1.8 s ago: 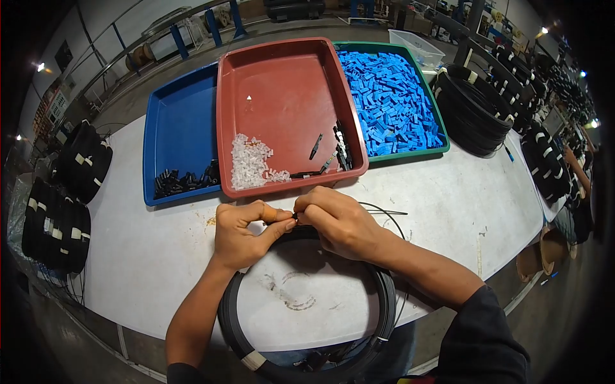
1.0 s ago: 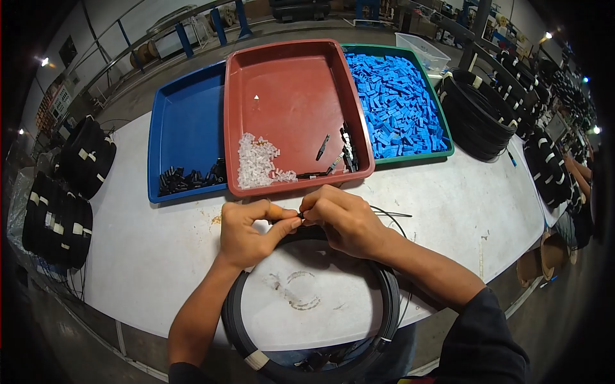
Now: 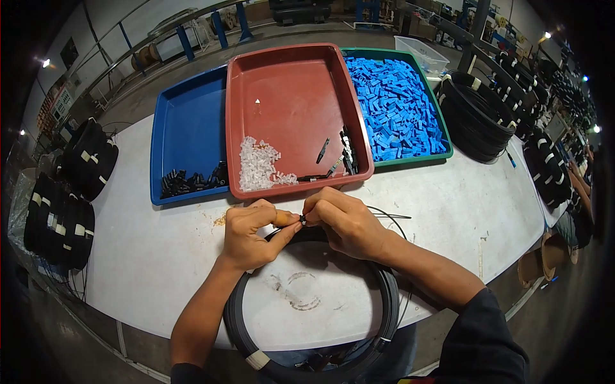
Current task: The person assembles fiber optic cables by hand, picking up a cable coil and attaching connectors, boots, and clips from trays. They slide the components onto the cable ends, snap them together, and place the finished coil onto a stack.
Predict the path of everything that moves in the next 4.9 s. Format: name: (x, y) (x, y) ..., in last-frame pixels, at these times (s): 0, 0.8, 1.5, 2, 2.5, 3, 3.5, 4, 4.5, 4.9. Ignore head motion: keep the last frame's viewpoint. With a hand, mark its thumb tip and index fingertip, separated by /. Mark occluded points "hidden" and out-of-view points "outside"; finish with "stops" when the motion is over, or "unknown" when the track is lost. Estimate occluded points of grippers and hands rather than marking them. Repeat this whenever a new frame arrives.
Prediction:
left hand: (296, 224)/(295, 217) (297, 224)/(294, 223) (299, 227)/(296, 231) (299, 228)/(297, 221) (298, 226)/(294, 226) (299, 227)/(297, 230) (299, 231)/(297, 233) (302, 230)/(297, 232) (301, 230)/(296, 227) (298, 227)/(293, 223)

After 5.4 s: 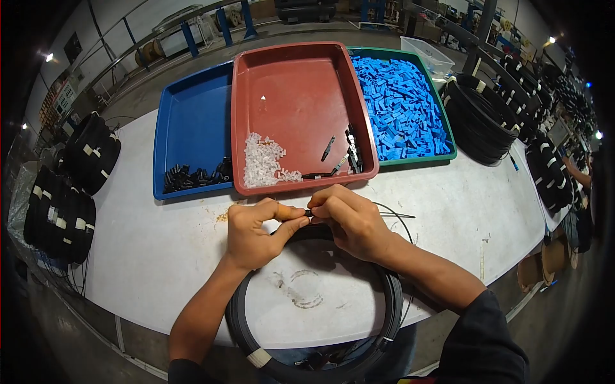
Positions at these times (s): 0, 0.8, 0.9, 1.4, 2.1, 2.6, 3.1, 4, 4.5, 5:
black cable coil: (313, 302) (315, 302) (315, 303) (315, 303) (317, 304) (316, 304) (316, 305) (308, 312) (251, 383) (329, 336)
blue fiber connector: (300, 215) (303, 219) hidden hidden hidden (293, 219) (293, 218) (295, 218) (364, 259) (437, 299)
left hand: (305, 221)/(300, 218) (304, 225)/(302, 218) (305, 227)/(304, 225) (303, 228)/(297, 232) (305, 228)/(302, 230) (302, 221)/(299, 188) (303, 223)/(289, 172) outside/(253, 351) outside outside
right hand: (326, 219)/(321, 211) (326, 222)/(320, 214) (327, 225)/(319, 214) (323, 222)/(321, 217) (326, 223)/(322, 215) (317, 215)/(321, 190) (316, 216)/(324, 172) (310, 242)/(298, 206) (305, 273)/(318, 231) (436, 289)/(411, 270)

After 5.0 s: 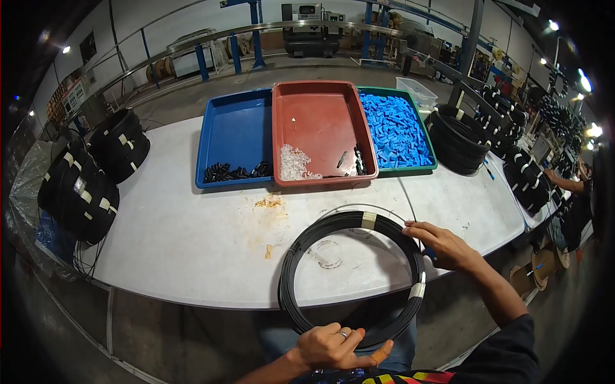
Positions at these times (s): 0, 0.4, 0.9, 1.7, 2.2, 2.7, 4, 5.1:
black cable coil: (352, 280) (350, 283) (356, 286) (336, 269) (325, 254) (328, 256) (347, 267) (334, 271)
blue fiber connector: (429, 252) hidden hidden hidden hidden hidden (410, 216) hidden
left hand: (364, 334)/(392, 341) (361, 336)/(391, 341) (381, 338)/(415, 334) (354, 344)/(386, 322) (244, 173)/(243, 167) (248, 163)/(250, 157) (330, 195)/(331, 188) (209, 157)/(216, 149)
right hand: (427, 250)/(406, 228) (423, 245)/(406, 226) (364, 197)/(364, 194) (304, 202)/(302, 201) (300, 208)/(295, 208) (302, 209)/(297, 207) (350, 193)/(350, 191) (338, 204)/(333, 198)

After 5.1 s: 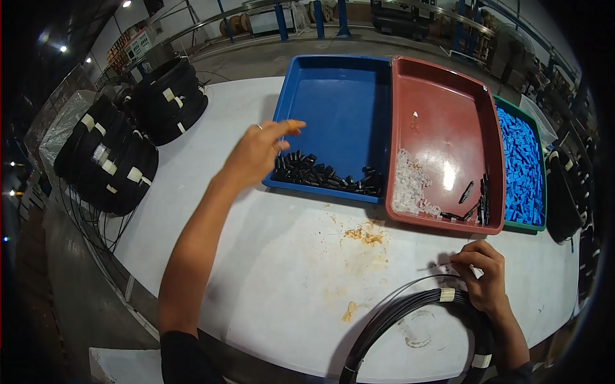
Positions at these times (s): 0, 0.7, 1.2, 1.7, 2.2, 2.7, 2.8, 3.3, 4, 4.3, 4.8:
black cable coil: (420, 355) (418, 354) (419, 353) (420, 355) (426, 358) (431, 353) (434, 354) (447, 347) stops
black connector boot: hidden hidden hidden hidden (368, 159) (465, 226) (462, 232) (462, 240) (471, 253) (475, 252) hidden
left hand: (287, 145)/(301, 134) (293, 138)/(312, 131) (299, 156)/(306, 150) (308, 158)/(312, 153) (370, 164)/(373, 157) (462, 232)/(464, 222) (460, 237)/(461, 228) (457, 246)/(460, 235) (463, 257)/(468, 249) (463, 256)/(468, 248) (462, 259)/(464, 255)
right hand: (455, 267)/(454, 259) (457, 268)/(456, 261) (457, 268)/(455, 261) (460, 258)/(459, 250) (479, 243)/(481, 238) (494, 231)/(495, 226) (489, 237)/(491, 231) (486, 248)/(486, 243) (479, 258)/(481, 252) (479, 257)/(485, 245) (473, 264)/(478, 254)

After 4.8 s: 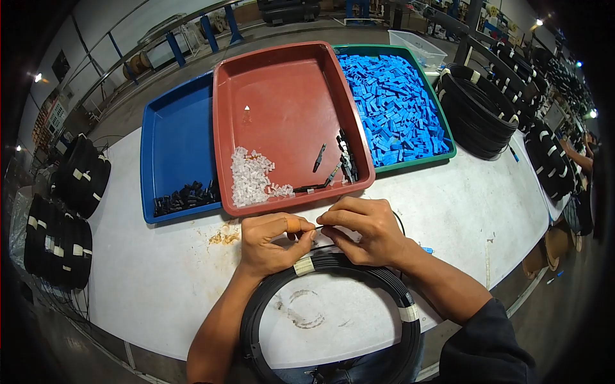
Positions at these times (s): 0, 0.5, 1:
left hand: (311, 232)/(310, 227) (310, 237)/(310, 226) (317, 182)/(327, 171)

